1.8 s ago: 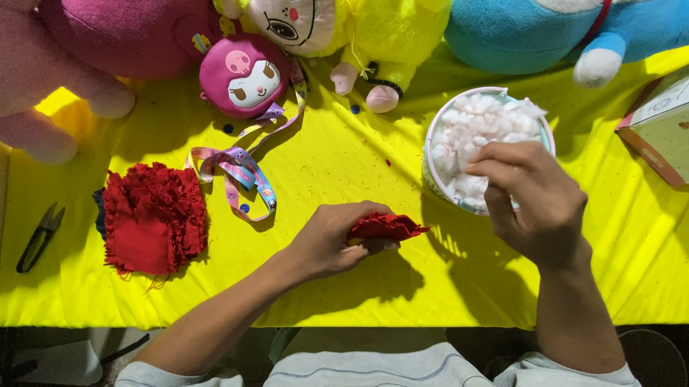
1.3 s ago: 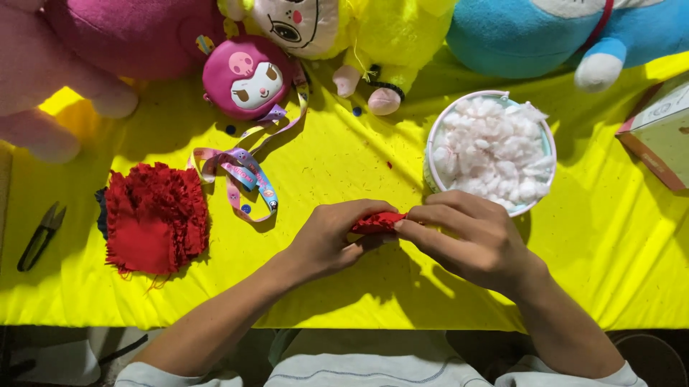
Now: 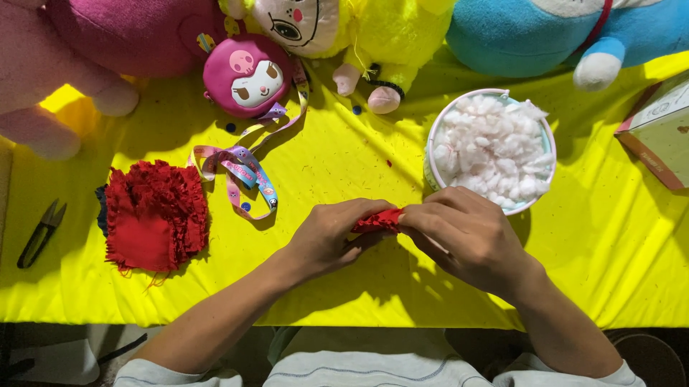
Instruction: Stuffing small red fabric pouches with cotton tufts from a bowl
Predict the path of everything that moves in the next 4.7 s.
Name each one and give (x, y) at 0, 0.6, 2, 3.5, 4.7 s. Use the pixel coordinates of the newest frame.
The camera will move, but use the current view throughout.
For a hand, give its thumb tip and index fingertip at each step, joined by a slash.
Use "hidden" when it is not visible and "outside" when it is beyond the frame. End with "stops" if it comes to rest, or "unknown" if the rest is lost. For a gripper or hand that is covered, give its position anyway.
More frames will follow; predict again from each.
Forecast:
right hand: (408, 222)/(393, 216) (399, 233)/(391, 222) (403, 235)/(383, 229) (476, 174)/(474, 161) (411, 221)/(404, 222)

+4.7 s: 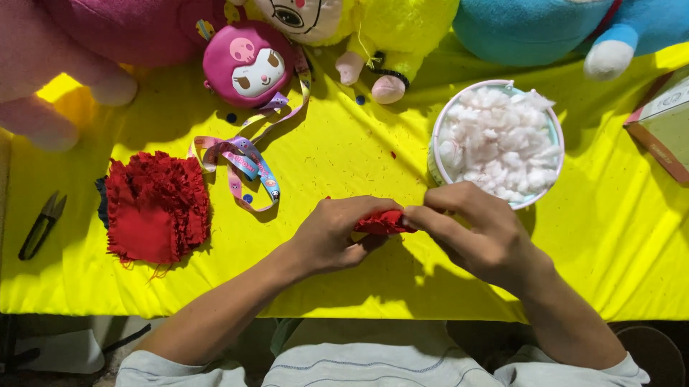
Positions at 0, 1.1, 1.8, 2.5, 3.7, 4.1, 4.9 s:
right hand: (418, 214)/(410, 214) (404, 233)/(397, 236) (399, 225)/(390, 223) (402, 233)/(391, 226) (388, 240)/(384, 232) (391, 244)/(392, 232) (392, 244)/(394, 234)

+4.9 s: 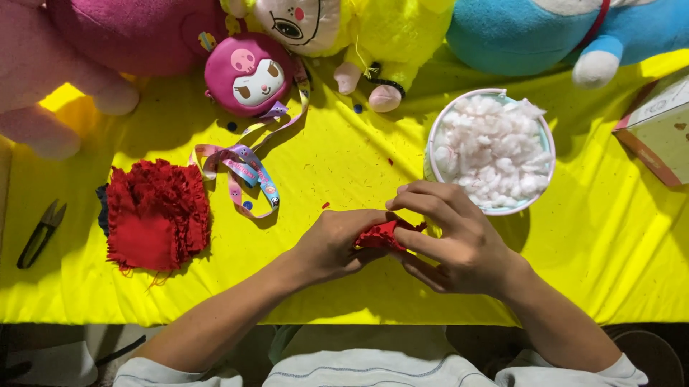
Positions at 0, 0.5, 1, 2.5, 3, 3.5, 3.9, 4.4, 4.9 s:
right hand: (391, 247)/(394, 238) (400, 240)/(406, 237) (463, 188)/(457, 165) (484, 161)/(493, 155) (410, 243)/(407, 225) (407, 248)/(402, 234) (405, 233)/(405, 224) (393, 256)/(403, 236) (395, 250)/(401, 226)

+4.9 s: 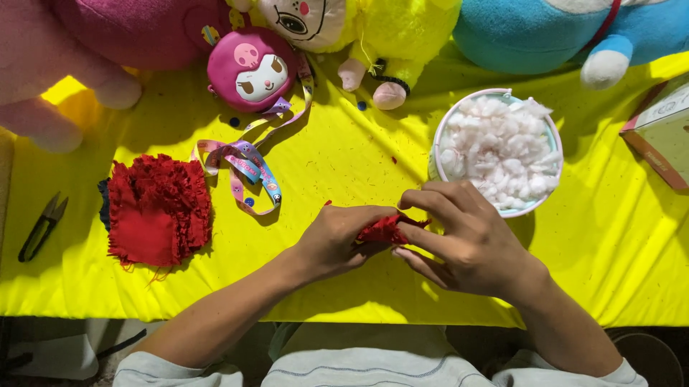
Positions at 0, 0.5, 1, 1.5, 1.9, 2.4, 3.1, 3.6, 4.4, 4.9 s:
small red fabric pouch: (383, 231) (383, 235) (384, 240) (386, 249) (386, 244) (384, 239) (385, 241) (385, 238) (389, 235) (385, 231)
left hand: (387, 243)/(395, 215) (394, 250)/(401, 225) (396, 257)/(401, 226) (394, 265)/(387, 246) (394, 272)/(400, 237) (396, 266)/(402, 233) (397, 263)/(407, 234) (396, 258)/(404, 231) (392, 253)/(398, 230) (395, 250)/(396, 226)
right hand: (396, 250)/(402, 226) (394, 261)/(402, 235) (397, 271)/(400, 242) (396, 286)/(399, 251) (397, 274)/(415, 244) (404, 259)/(409, 239) (409, 244)/(414, 250) (412, 241)/(410, 250) (446, 224)/(447, 216) (471, 173)/(468, 153)

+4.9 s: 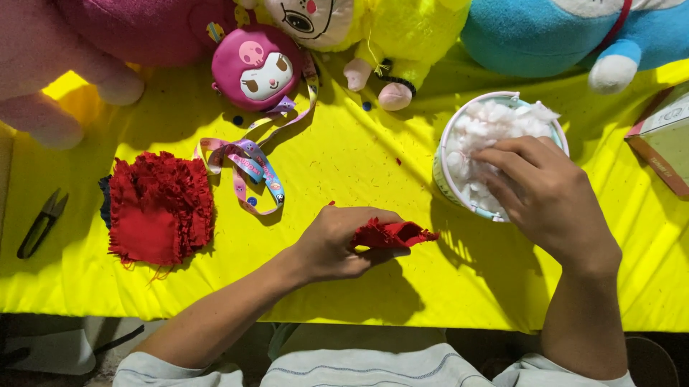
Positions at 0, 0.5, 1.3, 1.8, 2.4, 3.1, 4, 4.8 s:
small red fabric pouch: (391, 234) (391, 232) (392, 234) (392, 234) (394, 238) (390, 239) (391, 246) (396, 252)
left hand: (401, 253)/(403, 229) (397, 249)/(402, 229) (397, 251)/(403, 229) (398, 252)/(403, 229) (398, 252)/(407, 232) (396, 257)/(406, 226) (399, 261)/(406, 234) (398, 262)/(389, 246)
right hand: (478, 177)/(476, 157) (484, 178)/(480, 160) (487, 170)/(486, 159) (498, 165)/(489, 159) (444, 234)/(430, 222) (417, 254)/(414, 234) (408, 264)/(408, 247) (393, 291)/(419, 260)

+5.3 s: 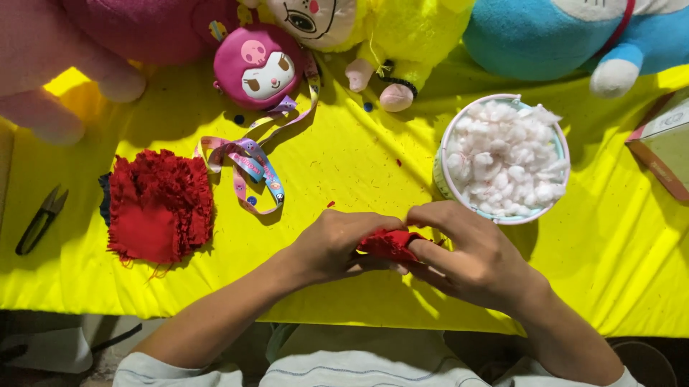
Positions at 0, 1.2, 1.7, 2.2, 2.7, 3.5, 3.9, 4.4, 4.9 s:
small red fabric pouch: (389, 244) (387, 235) (393, 237) (392, 237) (393, 236) (394, 236) stops
left hand: (400, 270)/(402, 229) (391, 252)/(403, 225) (394, 255)/(398, 228) (393, 253)/(398, 226) (395, 255)/(399, 226) (398, 256)/(402, 228) (396, 253)/(402, 229) stops
right hand: (401, 256)/(420, 241) (428, 240)/(419, 234) (480, 174)/(481, 166) (486, 170)/(507, 159) (482, 173)/(490, 170) (501, 177)/(476, 171) (512, 187)/(475, 181) (526, 179)/(492, 187) (472, 204)/(446, 212)

